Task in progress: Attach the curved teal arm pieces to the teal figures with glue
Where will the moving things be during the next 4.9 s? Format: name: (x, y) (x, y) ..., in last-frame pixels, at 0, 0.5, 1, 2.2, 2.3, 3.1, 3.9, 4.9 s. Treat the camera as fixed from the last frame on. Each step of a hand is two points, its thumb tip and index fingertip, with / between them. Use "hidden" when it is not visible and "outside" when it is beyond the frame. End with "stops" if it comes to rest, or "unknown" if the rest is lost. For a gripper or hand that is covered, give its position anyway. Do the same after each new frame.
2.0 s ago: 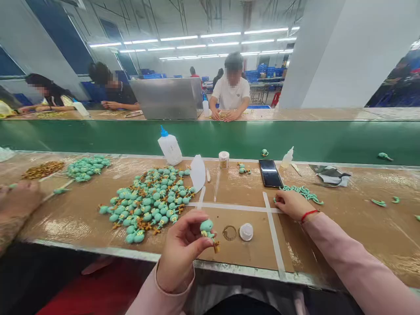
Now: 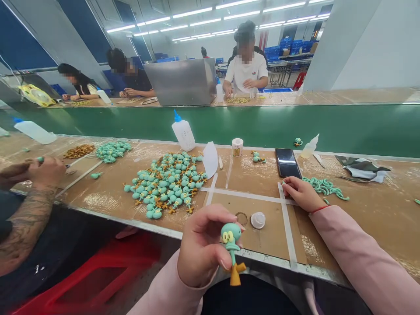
teal figure with orange legs: (232, 246) (239, 235) (215, 219) (215, 219) (215, 219) (215, 219) (219, 219) (190, 206)
teal figure with orange legs: (188, 203) (188, 203) (188, 203) (197, 206) (198, 207) (219, 198) stops
left hand: (230, 267)/(232, 222) (245, 239)/(239, 221) (194, 208)/(190, 197) (207, 223)/(197, 197) (208, 227)/(196, 198) (220, 205)/(216, 191) (224, 232)/(220, 208) (193, 216)/(187, 198)

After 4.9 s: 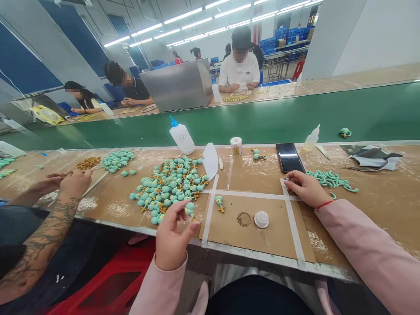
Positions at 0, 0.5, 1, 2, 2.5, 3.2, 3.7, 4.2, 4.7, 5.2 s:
teal figure with orange legs: (190, 211) (115, 208) (112, 204) (112, 204) (112, 204) hidden hidden hidden hidden hidden
teal figure with orange legs: (220, 202) (220, 202) (220, 202) (219, 209) (217, 229) (188, 220) (196, 221) (203, 223) stops
curved teal arm piece: hidden hidden hidden (282, 182) (293, 193) (300, 218) (288, 206) (263, 208) stops
left hand: (194, 221)/(187, 203) (128, 200)/(118, 207) unknown
right hand: (283, 182)/(286, 182) (283, 182)/(285, 182) (283, 182)/(285, 181) (282, 184)/(280, 182) (290, 192)/(287, 189) (300, 217)/(297, 217) (287, 210)/(293, 213) (259, 209)/(272, 216) (259, 210)/(270, 216) (263, 212)/(274, 218)

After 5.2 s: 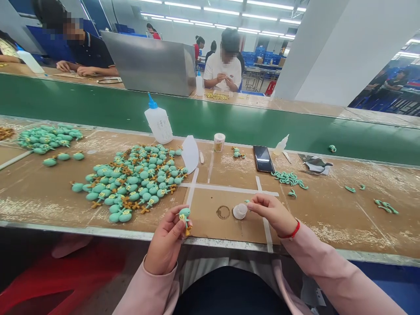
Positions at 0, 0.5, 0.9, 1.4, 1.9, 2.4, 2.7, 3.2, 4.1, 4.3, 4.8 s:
teal figure with orange legs: (185, 218) (187, 220) (191, 220) (227, 223) (236, 221) (238, 222) (239, 223) (241, 217) (248, 244) (245, 241) (233, 216)
curved teal arm piece: (247, 202) (246, 209) (249, 203) (257, 217) (257, 219) (253, 219) (253, 221) (249, 220) (258, 263) (254, 256) (243, 220)
left hand: (186, 219)/(186, 207) (187, 220)/(187, 207) (194, 224)/(192, 209) (233, 234)/(228, 212) (245, 232)/(234, 208) (247, 232)/(237, 211) (248, 233)/(238, 212) (245, 233)/(239, 205) (245, 271)/(254, 236) (238, 258)/(251, 234) (236, 213)/(242, 217)
right hand: (246, 205)/(254, 210) (244, 210)/(253, 216) (249, 206)/(255, 213) (258, 216)/(252, 224) (257, 220)/(251, 224) (255, 225)/(252, 234) (254, 228)/(252, 235) (255, 228)/(248, 227) (258, 248)/(266, 251) (258, 246)/(260, 250) (243, 222)/(242, 224)

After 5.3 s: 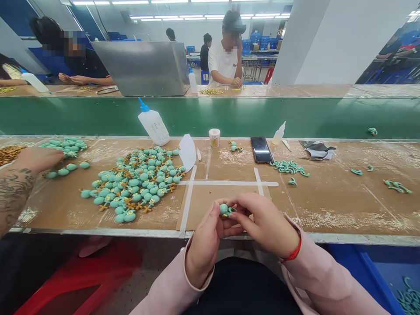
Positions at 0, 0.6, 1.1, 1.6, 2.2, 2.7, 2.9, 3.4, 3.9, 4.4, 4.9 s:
teal figure with orange legs: (225, 211) (227, 215) (226, 223) (226, 224) (234, 231) (240, 232) (240, 230) (242, 230) (249, 235) (238, 222) (216, 222)
curved teal arm piece: (232, 211) (244, 219) (246, 210) (252, 206) hidden hidden hidden hidden hidden (257, 204) (254, 206)
left hand: (221, 200)/(234, 204) (224, 201)/(232, 210) (217, 202)/(236, 222) (217, 202)/(236, 225) (228, 210)/(239, 224) (226, 206)/(250, 234) (229, 206)/(247, 241) (232, 209)/(246, 247) (245, 213)/(256, 229) (229, 204)/(243, 224) (215, 214)/(215, 216)
right hand: (233, 213)/(232, 215) (239, 210)/(239, 213) (244, 206)/(254, 209) (256, 205)/(259, 207) (232, 210)/(237, 222) (250, 202)/(247, 211) (247, 216)/(241, 221) (251, 214)/(240, 220) (245, 209)/(250, 223) (270, 198)/(267, 199) (259, 207)/(256, 208)

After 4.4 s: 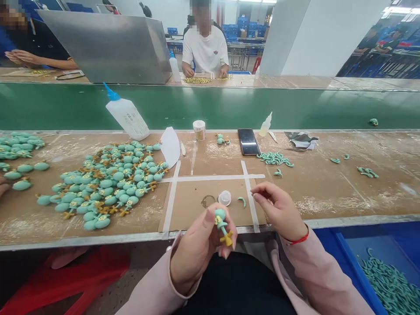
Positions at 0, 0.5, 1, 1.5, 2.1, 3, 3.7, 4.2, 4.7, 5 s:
teal figure with orange legs: (222, 223) (200, 223) (193, 220) (200, 222) (196, 222) (196, 221) (196, 217) (203, 217) (209, 217) (210, 217)
curved teal arm piece: (243, 200) (240, 201) (248, 200) (232, 188) (227, 188) (232, 198) (230, 199) (220, 211) (223, 216) (224, 218)
left hand: (211, 205)/(228, 224) (198, 215)/(199, 216) (185, 212)/(194, 213) (203, 225)/(200, 215) (196, 218)/(199, 212) (195, 217)/(198, 213) (197, 216)/(198, 209) (208, 221)/(203, 205) (216, 223)/(208, 205) (218, 223)/(209, 207)
right hand: (255, 194)/(253, 194) (246, 202)/(243, 203) (252, 202)/(249, 205) (229, 193)/(239, 196) (222, 194)/(232, 196) (229, 203)/(240, 206) (228, 203)/(242, 206) (217, 216)/(216, 222) (221, 222)/(225, 230) (222, 226)/(225, 234)

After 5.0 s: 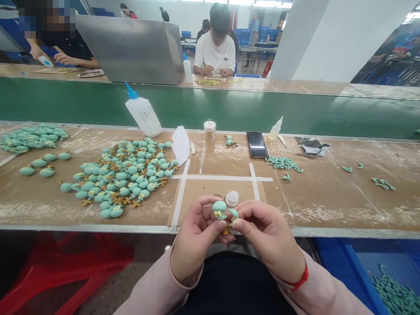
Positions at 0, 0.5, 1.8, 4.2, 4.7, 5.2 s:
teal figure with orange legs: (220, 213) (225, 213) (219, 224) hidden hidden (219, 236)
curved teal arm piece: (234, 214) (234, 216) (222, 243) hidden hidden (224, 253)
left hand: (228, 219)/(220, 204) (230, 220)/(227, 202) (215, 249)/(222, 215) unknown
right hand: (233, 222)/(235, 230) (234, 224)/(234, 235) (224, 241)/(228, 229) unknown

